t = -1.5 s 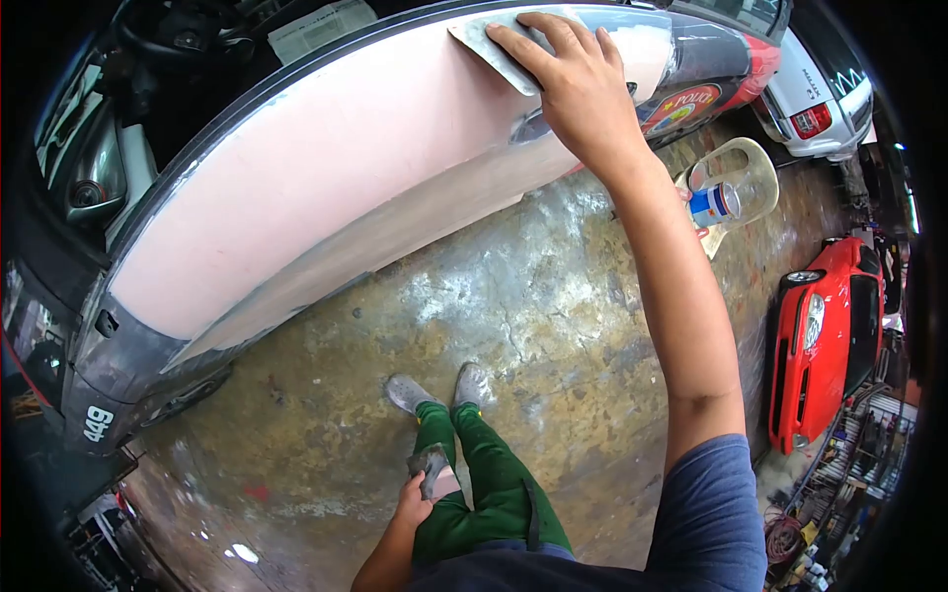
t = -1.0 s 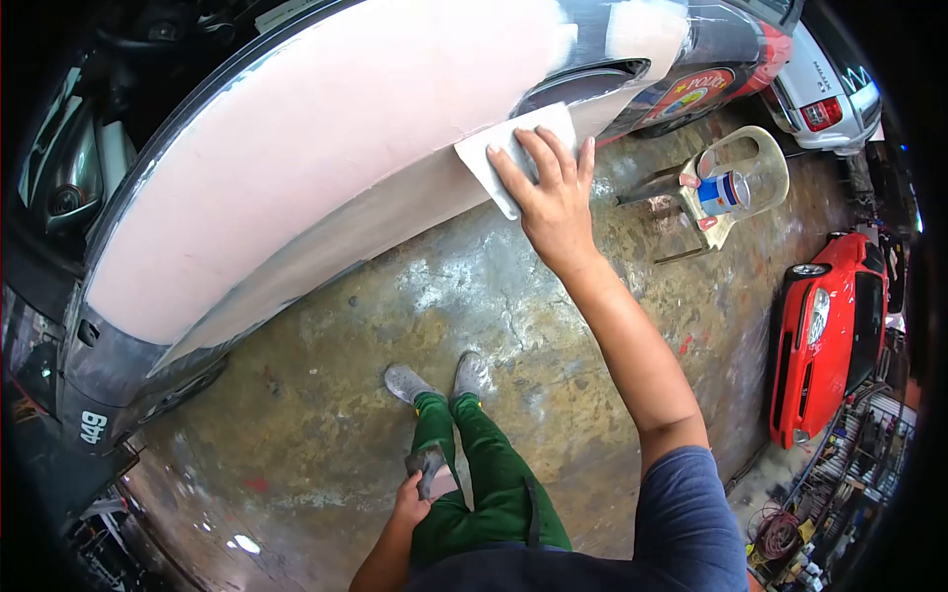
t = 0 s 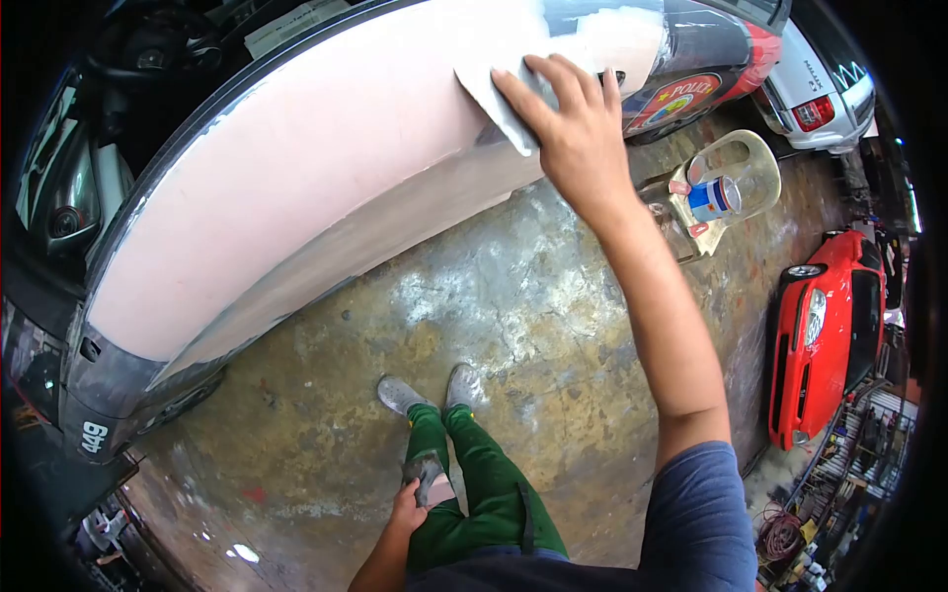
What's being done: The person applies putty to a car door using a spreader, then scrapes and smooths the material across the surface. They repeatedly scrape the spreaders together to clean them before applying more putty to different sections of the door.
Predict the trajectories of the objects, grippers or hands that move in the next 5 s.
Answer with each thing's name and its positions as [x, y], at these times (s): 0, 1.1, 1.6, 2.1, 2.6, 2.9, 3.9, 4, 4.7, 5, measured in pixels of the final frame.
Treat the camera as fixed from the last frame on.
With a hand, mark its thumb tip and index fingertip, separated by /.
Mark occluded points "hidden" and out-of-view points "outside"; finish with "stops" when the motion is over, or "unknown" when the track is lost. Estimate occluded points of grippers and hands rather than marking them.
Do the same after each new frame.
metal putty spreader: [514, 98] [552, 97] [533, 381] outside outside outside outside outside [780, 364] [722, 120]
metal putty spreader: [427, 480] [428, 475] [408, 469] outside outside outside outside outside [417, 539] [377, 456]
left hand: [414, 477]/[423, 474] [418, 473]/[421, 467] [389, 475]/[393, 457] outside outside outside outside outside [408, 573]/[379, 534] [363, 499]/[344, 454]
right hand: [549, 113]/[499, 76] [572, 115]/[533, 80] [533, 397]/[534, 363] outside outside outside outside outside [840, 324]/[791, 295] [701, 199]/[705, 89]

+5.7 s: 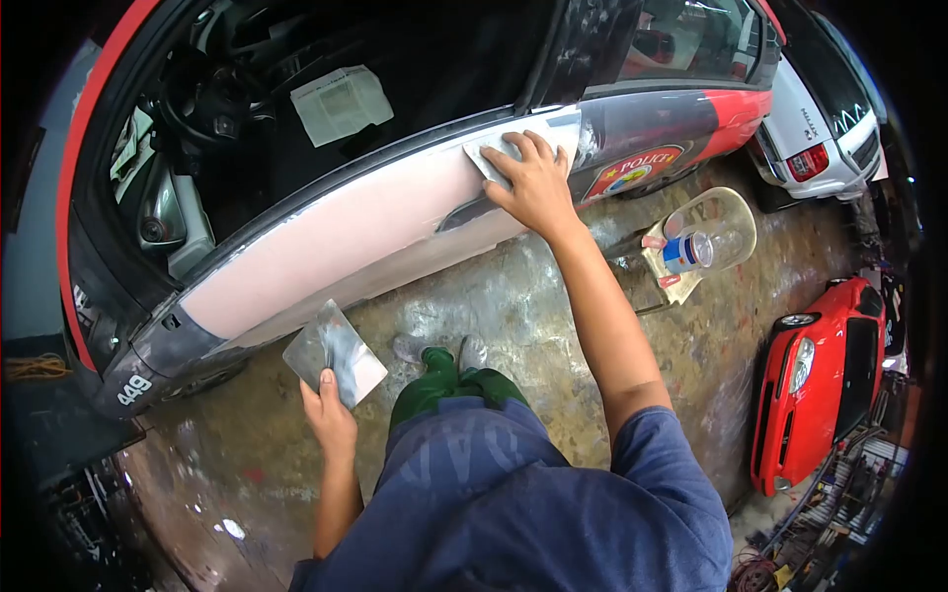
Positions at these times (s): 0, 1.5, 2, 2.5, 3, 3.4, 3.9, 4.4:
metal putty spreader: [504, 157] [491, 213] [526, 156] [525, 190] [560, 146] [551, 174] [570, 138] [564, 215]
metal putty spreader: [335, 355] [350, 355] [361, 357] [359, 361] [372, 355] [373, 350] [380, 353] [390, 353]
left hand: [322, 371]/[318, 353] [339, 371]/[335, 354] [348, 373]/[344, 354] [348, 376]/[343, 359] [361, 372]/[353, 354] [362, 368]/[354, 350] [370, 369]/[361, 349] [377, 368]/[370, 347]
right hand: [494, 186]/[489, 151] [476, 248]/[472, 215] [511, 189]/[509, 151] [510, 220]/[507, 186] [543, 178]/[544, 141] [536, 206]/[535, 172] [555, 166]/[557, 131] [546, 242]/[555, 208]

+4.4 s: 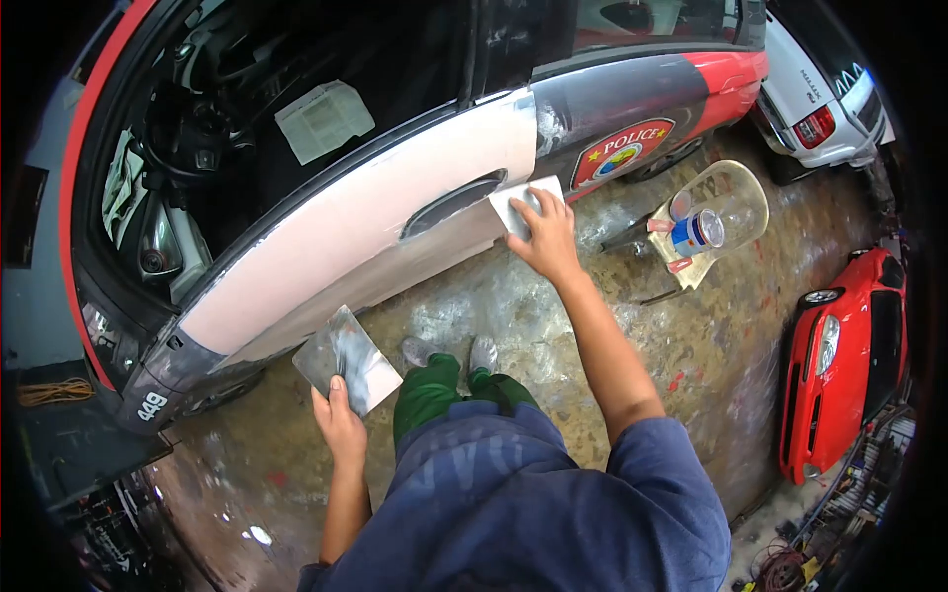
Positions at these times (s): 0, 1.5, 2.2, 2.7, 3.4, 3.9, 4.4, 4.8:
metal putty spreader: [527, 206] [383, 558] [405, 522] [594, 336] [544, 121] [551, 127] [551, 159] [536, 117]
metal putty spreader: [347, 363] [316, 515] [327, 524] [365, 401] [379, 354] [384, 352] [385, 354] [389, 347]
left hand: [332, 378]/[330, 358] [312, 526]/[312, 510] [324, 538]/[312, 514] [359, 410]/[349, 395] [370, 359]/[360, 351] [377, 359]/[368, 349] [376, 360]/[368, 352] [382, 351]/[373, 342]
right hand: [512, 236]/[516, 199] [407, 567]/[372, 573] [436, 535]/[390, 534] [674, 326]/[607, 296] [529, 153]/[522, 119] [536, 157]/[530, 123] [537, 191]/[530, 159] [522, 148]/[515, 113]

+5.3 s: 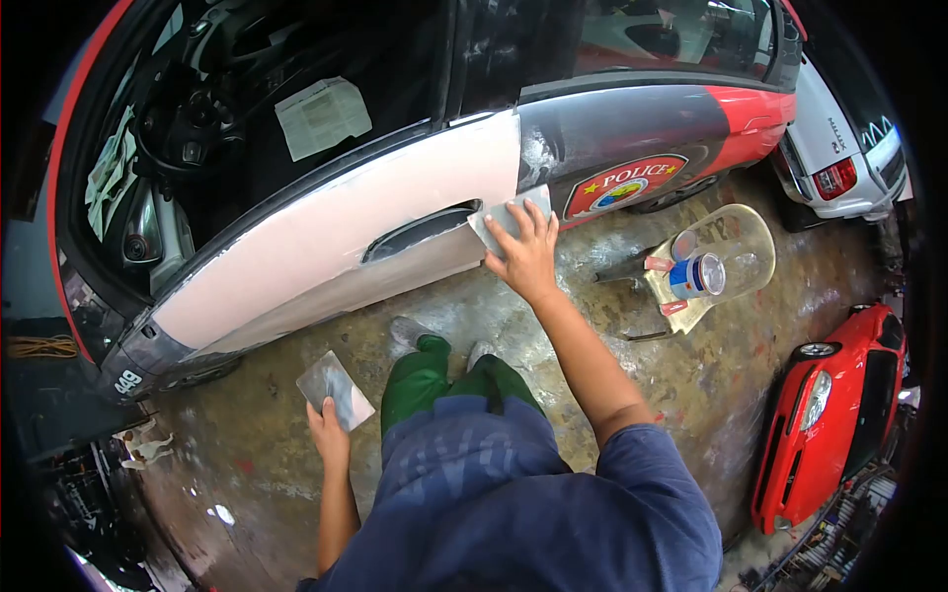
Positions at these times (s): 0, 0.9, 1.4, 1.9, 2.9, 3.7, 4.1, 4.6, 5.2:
metal putty spreader: [511, 221] [515, 145] [517, 230] [481, 164] [503, 191] [504, 226] [466, 195] [454, 187] [495, 277]
right hand: [492, 254]/[490, 222] [495, 182]/[494, 140] [495, 263]/[497, 226] [456, 204]/[456, 159] [480, 228]/[483, 182] [484, 259]/[484, 223] [445, 234]/[446, 187] [436, 218]/[433, 172] [469, 304]/[478, 265]

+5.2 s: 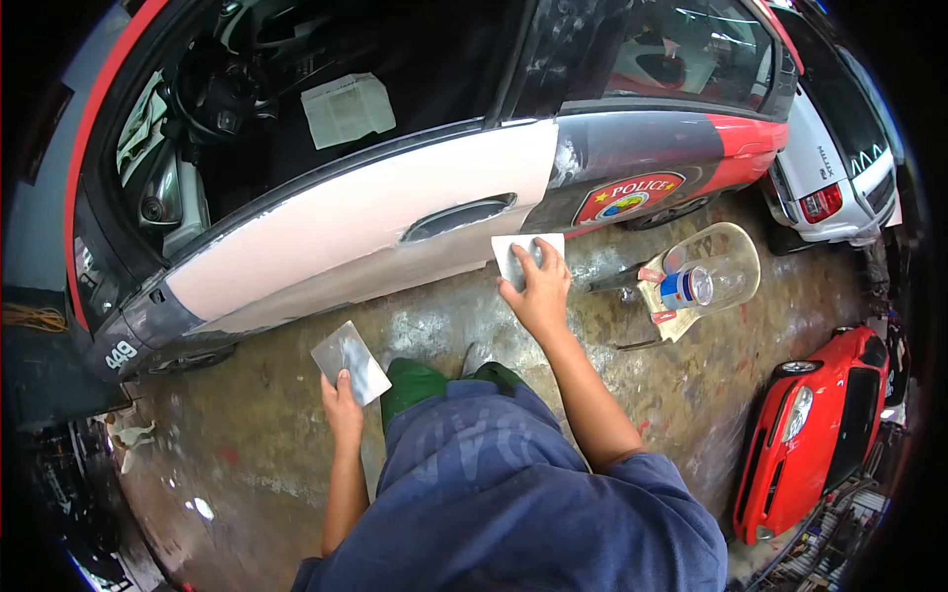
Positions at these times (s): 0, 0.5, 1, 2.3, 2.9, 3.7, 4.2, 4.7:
metal putty spreader: [529, 259] [524, 161] [523, 201] [454, 334] [372, 268] [387, 220] [378, 262] [339, 211]
metal putty spreader: [350, 364] [334, 355] [344, 360] [285, 351] [273, 390] [282, 393] [280, 398] [276, 401]
left hand: [343, 371]/[339, 360] [326, 361]/[324, 348] [335, 366]/[332, 354] [268, 360]/[265, 339] [260, 394]/[264, 379] [271, 397]/[273, 382] [267, 400]/[272, 389] unknown
right hand: [504, 283]/[515, 247] [507, 190]/[509, 152] [506, 231]/[507, 195] [468, 356]/[449, 319] [353, 300]/[386, 250] [372, 245]/[375, 212] [361, 294]/[363, 260] [329, 234]/[328, 200]

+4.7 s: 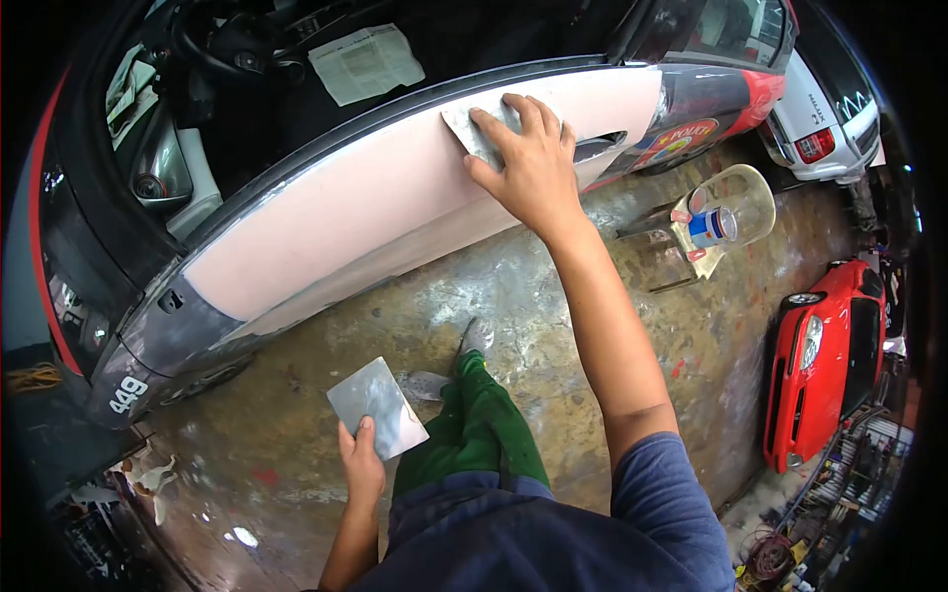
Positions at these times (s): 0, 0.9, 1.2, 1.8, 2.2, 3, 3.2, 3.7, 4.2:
metal putty spreader: [496, 130] [477, 181] [442, 151] [460, 226] [441, 205] [418, 220] [442, 260] [483, 144] [471, 145]
metal putty spreader: [379, 405] [369, 416] [363, 420] [355, 419] [350, 422] [340, 420] [336, 420] [353, 412] [357, 409]
right hand: [477, 161]/[479, 116] [454, 221]/[456, 174] [424, 187]/[422, 138] [444, 266]/[439, 229] [422, 247]/[419, 201] [400, 257]/[393, 212] [425, 293]/[422, 256] [466, 176]/[469, 129] [457, 178]/[455, 132]

